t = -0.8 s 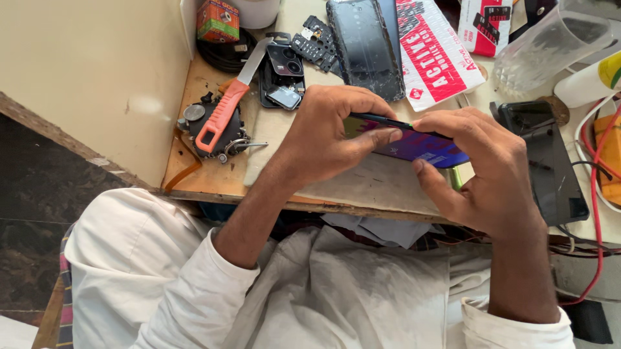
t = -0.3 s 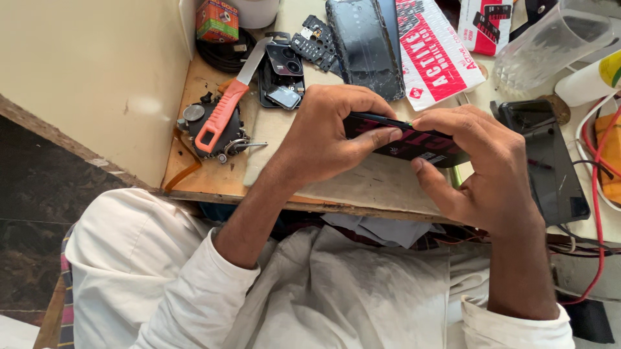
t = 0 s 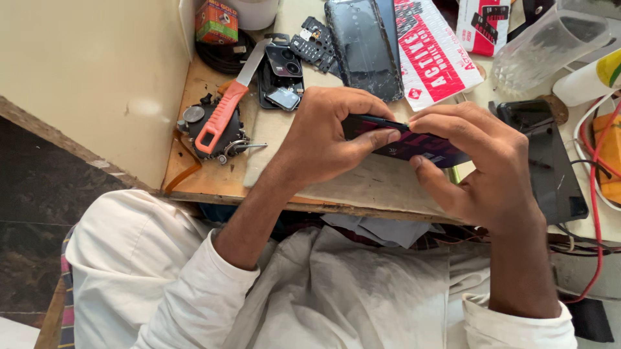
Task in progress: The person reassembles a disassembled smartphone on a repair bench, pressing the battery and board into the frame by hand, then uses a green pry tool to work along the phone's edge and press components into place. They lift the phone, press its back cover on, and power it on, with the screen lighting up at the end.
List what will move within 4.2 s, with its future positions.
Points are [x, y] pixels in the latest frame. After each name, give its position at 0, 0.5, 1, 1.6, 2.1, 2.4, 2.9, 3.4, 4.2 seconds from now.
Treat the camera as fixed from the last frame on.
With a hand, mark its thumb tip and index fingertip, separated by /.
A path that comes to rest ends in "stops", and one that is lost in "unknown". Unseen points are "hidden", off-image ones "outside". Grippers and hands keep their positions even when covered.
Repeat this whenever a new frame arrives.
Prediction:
left hand: [395, 137]/[391, 117] [396, 138]/[391, 118] [395, 137]/[391, 118] [396, 137]/[392, 117] [399, 139]/[390, 121] [397, 121]/[388, 118] [392, 113]/[388, 116] stops
right hand: [419, 159]/[420, 122] [426, 161]/[428, 120] [430, 164]/[427, 122] [430, 164]/[426, 124] [426, 165]/[423, 126] [427, 164]/[423, 125] [422, 168]/[421, 127] [418, 167]/[417, 127] [420, 173]/[419, 128]

